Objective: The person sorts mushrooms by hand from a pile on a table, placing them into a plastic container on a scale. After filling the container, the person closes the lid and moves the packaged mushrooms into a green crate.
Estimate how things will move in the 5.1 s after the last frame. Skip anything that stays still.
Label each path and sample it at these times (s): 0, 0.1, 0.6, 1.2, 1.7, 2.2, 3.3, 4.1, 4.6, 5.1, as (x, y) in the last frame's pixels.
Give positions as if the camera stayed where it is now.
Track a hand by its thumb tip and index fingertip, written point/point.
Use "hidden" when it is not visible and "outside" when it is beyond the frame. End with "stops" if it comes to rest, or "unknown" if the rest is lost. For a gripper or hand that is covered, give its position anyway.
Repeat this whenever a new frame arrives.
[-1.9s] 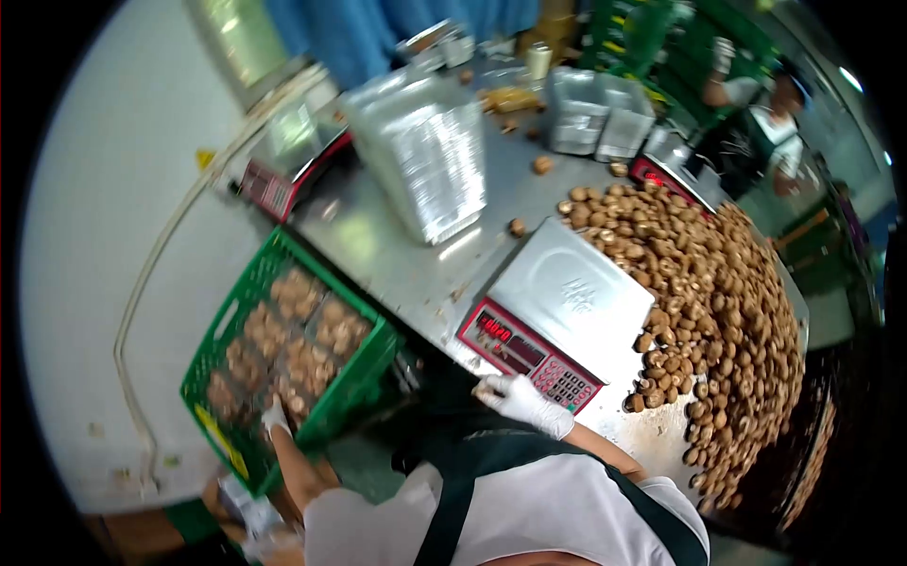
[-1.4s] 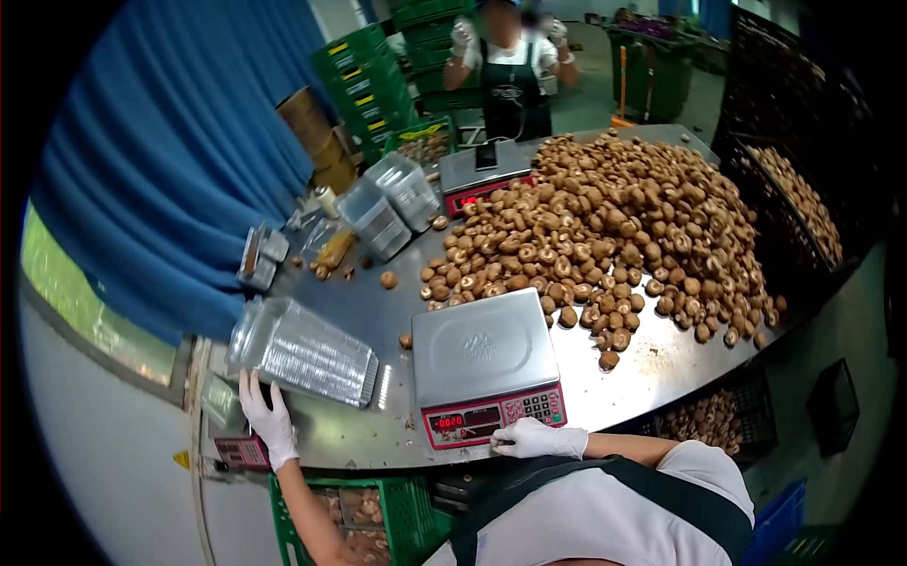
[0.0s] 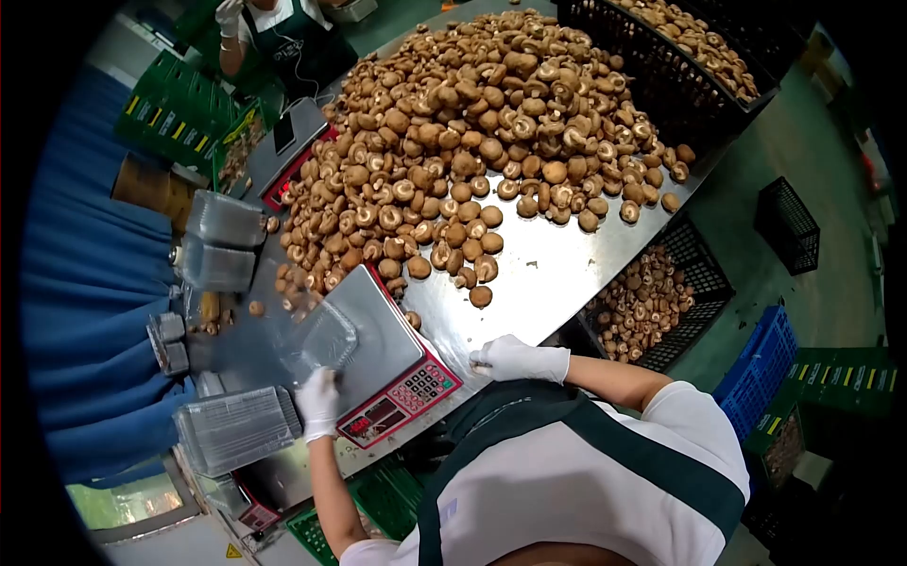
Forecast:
clear plastic clamshell container: (317, 337) (325, 341) (331, 352) stops
handful of brown mushrooms: hidden hidden hidden hidden (483, 281) (482, 295) (490, 266) stops
left hand: (318, 374)/(317, 372) (339, 374)/(337, 374) (389, 292)/(378, 278) (478, 259)/(433, 245) (500, 306)/(465, 285) (491, 319)/(452, 302) (491, 298)/(440, 265) (496, 306)/(443, 265) (488, 294)/(448, 249) (499, 288)/(460, 252)
right hand: (478, 370)/(478, 365) (483, 361)/(485, 357) (501, 276)/(502, 274) (476, 214)/(462, 191) (499, 262)/(486, 250) (459, 261)/(461, 244) (522, 259)/(515, 219) (579, 269)/(561, 220) (511, 280)/(486, 230) (505, 274)/(484, 231)

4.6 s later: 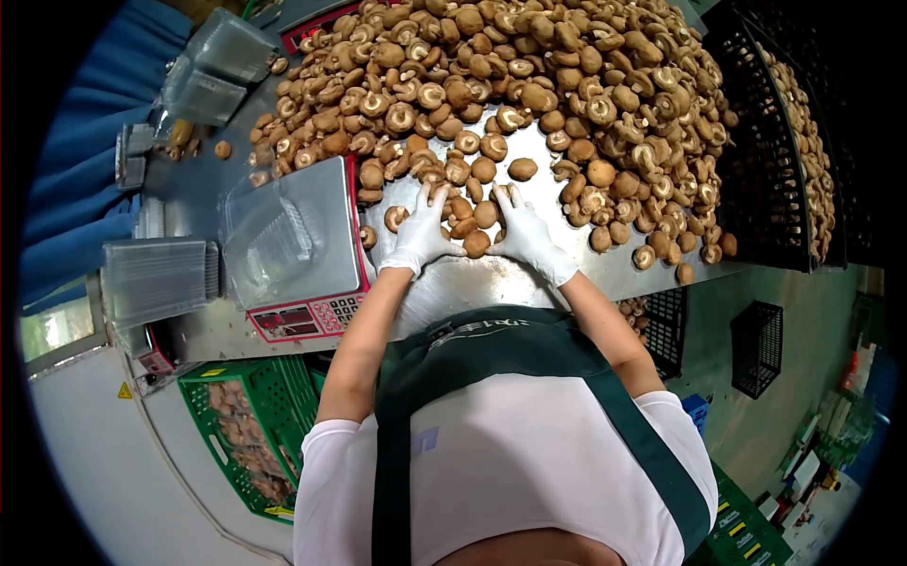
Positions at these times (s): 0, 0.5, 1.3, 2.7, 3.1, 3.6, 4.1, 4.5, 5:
clear plastic clamshell container: (272, 241) (272, 241) (272, 241) (272, 241) (272, 241) (272, 241) (272, 241) (272, 241) (303, 241)
handful of brown mushrooms: (469, 219) (477, 216) (467, 204) (297, 240) (317, 236) (317, 236) (317, 236) (317, 236) (330, 239)
brown mushroom: hidden hidden hidden (287, 174) (287, 174) (287, 174) (296, 158) (248, 171) hidden
brown mushroom: hidden hidden hidden hidden hidden (398, 149) (410, 158) (549, 269) hidden
left hand: (460, 252)/(445, 184) (475, 256)/(455, 194) (467, 242)/(445, 190) (260, 278)/(234, 240) (252, 264)/(226, 239) (280, 271)/(252, 239) (294, 169)/(286, 151) (256, 184)/(243, 154) (299, 258)/(284, 217)
right hand: (491, 252)/(496, 186) (489, 244)/(493, 186) (468, 231)/(478, 175) (257, 269)/(237, 225) (443, 178)/(460, 140) (394, 163)/(396, 134) (406, 174)/(407, 144) (542, 282)/(548, 260) (501, 222)/(511, 203)

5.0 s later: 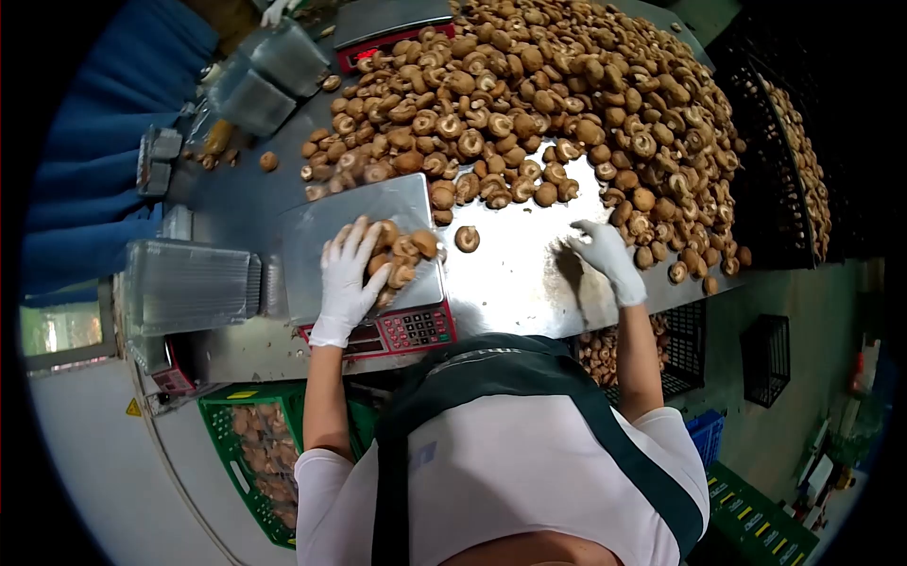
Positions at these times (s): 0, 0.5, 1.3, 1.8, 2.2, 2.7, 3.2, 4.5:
clear plastic clamshell container: (385, 252) (379, 253) (379, 253) (379, 253) (379, 253) (376, 257) (390, 259) (355, 363)
handful of brown mushrooms: (397, 256) (386, 262) (386, 262) (386, 262) (386, 262) (386, 262) (390, 261) (348, 374)
left hand: (387, 267)/(374, 224) (298, 283)/(287, 267) (293, 292)/(284, 277) (279, 254)/(271, 243) (294, 227)/(289, 220) (273, 250)/(285, 232) (364, 317)/(359, 306) (346, 421)/(318, 378)
right hand: (569, 241)/(574, 225) (497, 186)/(502, 171) (480, 217)/(471, 200) (512, 233)/(506, 225) (506, 237)/(502, 230) (502, 241)/(497, 235) (448, 258)/(450, 251) (409, 387)/(396, 370)

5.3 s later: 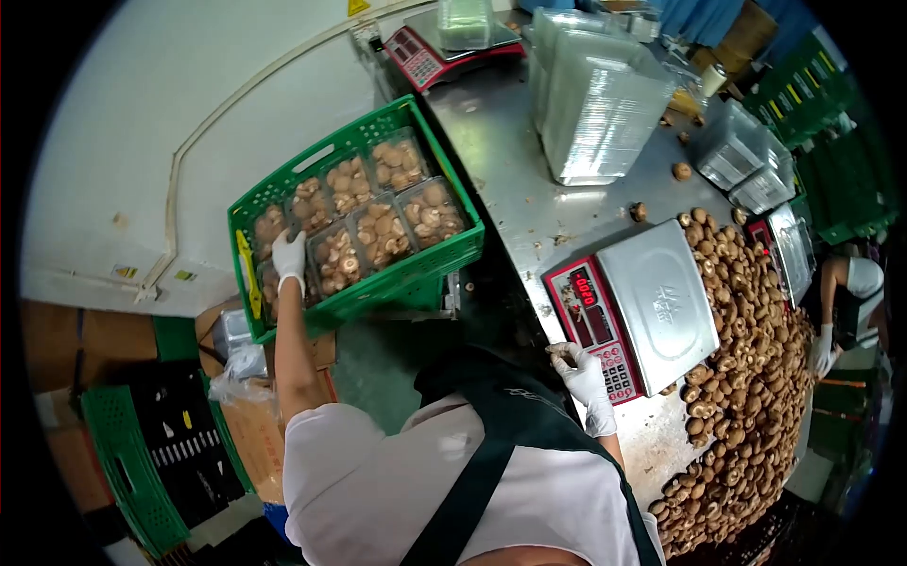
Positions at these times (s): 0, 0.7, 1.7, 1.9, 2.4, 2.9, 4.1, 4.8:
clear plastic clamshell container: (333, 262) (460, 233) hidden hidden hidden hidden hidden hidden
clear plastic clamshell container: hidden hidden outside (671, 171) (665, 284) (659, 293) stops
left hand: (302, 231)/(291, 229) (628, 79)/(622, 68) (680, 42)/(675, 33) (692, 249)/(698, 248) (726, 377)/(735, 364) (697, 414)/(713, 393) (719, 396)/(730, 389) (678, 415)/(695, 394)
right hand: (553, 357)/(551, 349) (605, 410)/(604, 404) (643, 444)/(640, 436) (654, 447)/(650, 439) (730, 433)/(733, 429) (708, 418)/(721, 420) (715, 456)/(717, 439) (625, 541)/(630, 532)

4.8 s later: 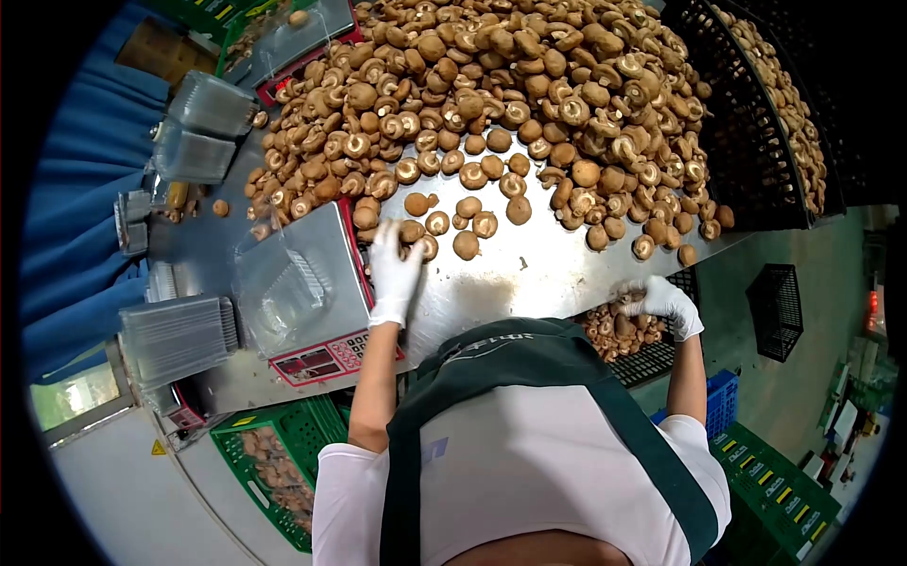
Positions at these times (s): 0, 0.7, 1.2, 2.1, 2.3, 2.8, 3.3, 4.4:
left hand: (426, 246)/(401, 220) (465, 287)/(445, 253) (454, 239)/(444, 220) (461, 271)/(451, 244) (430, 264)/(421, 245) (446, 289)/(417, 254) (461, 287)/(435, 240) (454, 270)/(415, 234)
right hand: (620, 313)/(615, 293) (482, 199)/(486, 165) (467, 227)/(468, 222) (595, 319)/(576, 302) (596, 261)/(588, 244) (524, 183)/(515, 171) (583, 267)/(579, 230) (483, 143)/(492, 108)

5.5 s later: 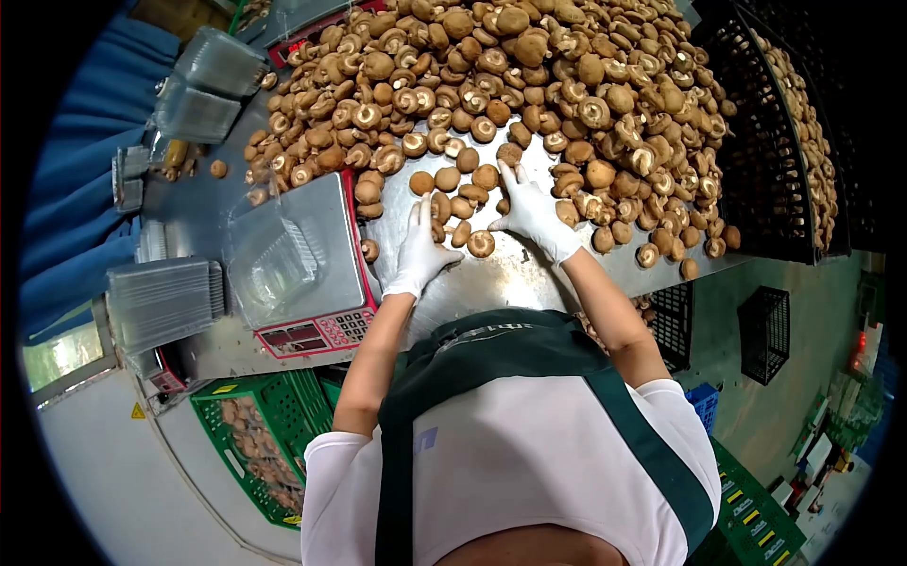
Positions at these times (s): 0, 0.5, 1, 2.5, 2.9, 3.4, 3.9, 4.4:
handful of brown mushrooms: (462, 218) (468, 226) (467, 235) (279, 260) (292, 251) stops
brown mushroom: hidden hidden hidden (272, 287) (381, 303) (385, 307) (537, 323) hidden
left hand: (459, 255)/(422, 193) (472, 252)/(438, 197) (476, 255)/(444, 205) (263, 306)/(226, 269) (256, 291)/(233, 280) (258, 320)/(228, 301) (271, 278)/(230, 250) (311, 267)/(279, 250)
right hand: (493, 231)/(504, 163) (481, 249)/(480, 183) (473, 261)/(477, 201) (270, 283)/(266, 262) (364, 276)/(355, 280) (367, 274)/(355, 281) (530, 334)/(522, 313) (489, 181)/(494, 169)

